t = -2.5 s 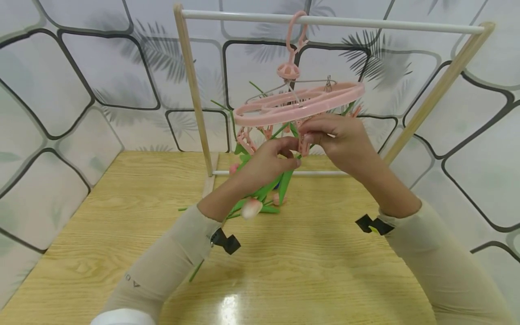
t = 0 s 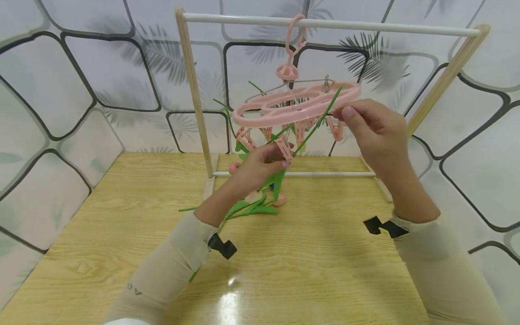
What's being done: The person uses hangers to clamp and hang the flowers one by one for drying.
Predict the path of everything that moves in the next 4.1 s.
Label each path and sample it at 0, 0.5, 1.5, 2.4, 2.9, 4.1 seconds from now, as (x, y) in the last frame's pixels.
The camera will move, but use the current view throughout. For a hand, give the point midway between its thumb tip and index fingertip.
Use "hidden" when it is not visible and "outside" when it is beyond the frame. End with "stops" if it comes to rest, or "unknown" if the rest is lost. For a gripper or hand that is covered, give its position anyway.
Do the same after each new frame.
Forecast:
left hand: (292, 159) (279, 158) (213, 203) (220, 223) (222, 224) (234, 217)
right hand: (339, 113) (340, 106) (334, 105) (332, 111) (329, 112) (324, 114)

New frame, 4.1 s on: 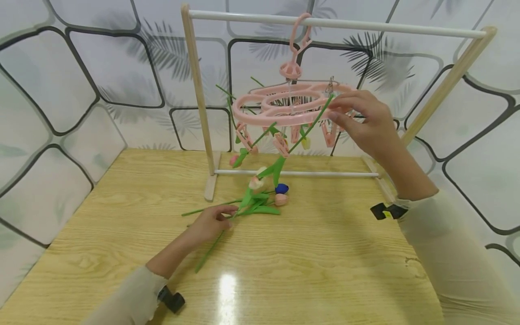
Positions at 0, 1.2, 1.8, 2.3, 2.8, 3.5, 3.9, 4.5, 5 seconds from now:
cream white tulip: (232, 218) (273, 215) (288, 215) (298, 200) (293, 194) (288, 193) stops
left hand: (236, 215) (273, 215) (286, 216) (296, 204) (291, 198) (286, 195) (284, 196) (278, 186) (274, 182)
right hand: (330, 113) (333, 109) (374, 124) (313, 187) (300, 186) (288, 193) (286, 195) stops

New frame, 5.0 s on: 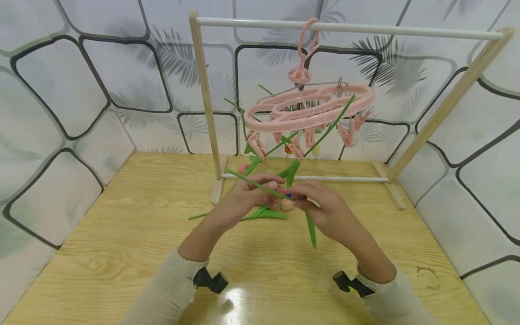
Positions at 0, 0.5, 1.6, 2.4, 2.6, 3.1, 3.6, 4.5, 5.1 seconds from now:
cream white tulip: (294, 199) (299, 187) (292, 190) (291, 192) (292, 196) (297, 199) (299, 201) (299, 208) (299, 210)
left hand: (280, 187) (285, 187) (292, 192) (295, 191) (296, 194) (299, 198) (300, 202) (303, 207) (304, 207)
right hand: (289, 200) (298, 187) (296, 187) (323, 168) (341, 162) (380, 116) (362, 98) (330, 119) (297, 118)

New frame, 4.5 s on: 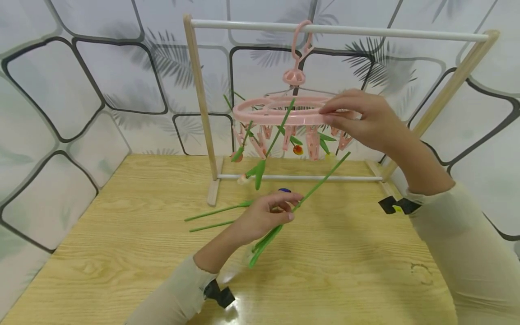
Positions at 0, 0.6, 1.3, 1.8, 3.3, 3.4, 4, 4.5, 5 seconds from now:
cream white tulip: (295, 207) (295, 209) (292, 208) (291, 207) (288, 203) (288, 200) (293, 181) (297, 172) (299, 166)
left hand: (299, 206) (299, 207) (298, 205) (297, 203) (293, 200) (293, 198) (296, 178) (304, 168) (303, 164)
right hand: (324, 119) (291, 118) (296, 113) (294, 138) (296, 142) (297, 142) (297, 140) (301, 140) (304, 131)

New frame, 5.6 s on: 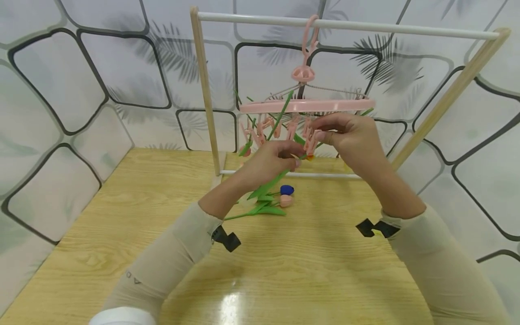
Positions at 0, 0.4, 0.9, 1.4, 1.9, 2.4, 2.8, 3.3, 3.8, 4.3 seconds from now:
left hand: (305, 156) (307, 152) (306, 151) (305, 151) (304, 152) (300, 152) (296, 155) (281, 157) (254, 191) (231, 202)
right hand: (312, 130) (310, 131) (308, 133) (307, 134) (307, 132) (359, 111) (369, 106) (355, 108) (352, 112) (351, 113)

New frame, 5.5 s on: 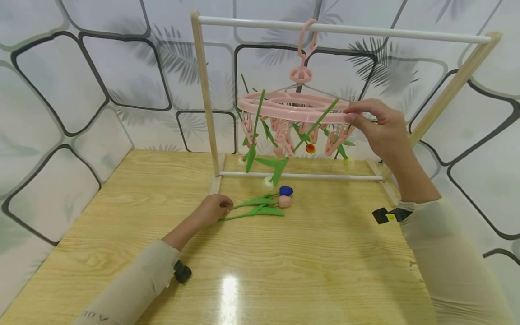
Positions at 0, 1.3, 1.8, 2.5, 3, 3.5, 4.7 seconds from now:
blue tulip: (243, 203) (245, 195) (260, 209) (275, 209) (283, 207) (288, 202) (303, 187)
left hand: (232, 208) (236, 201) (250, 212) (262, 216) (268, 213) (274, 208) (279, 193)
right hand: (346, 115) (343, 116) (341, 117) (328, 121) (310, 124) (298, 125) (285, 187)

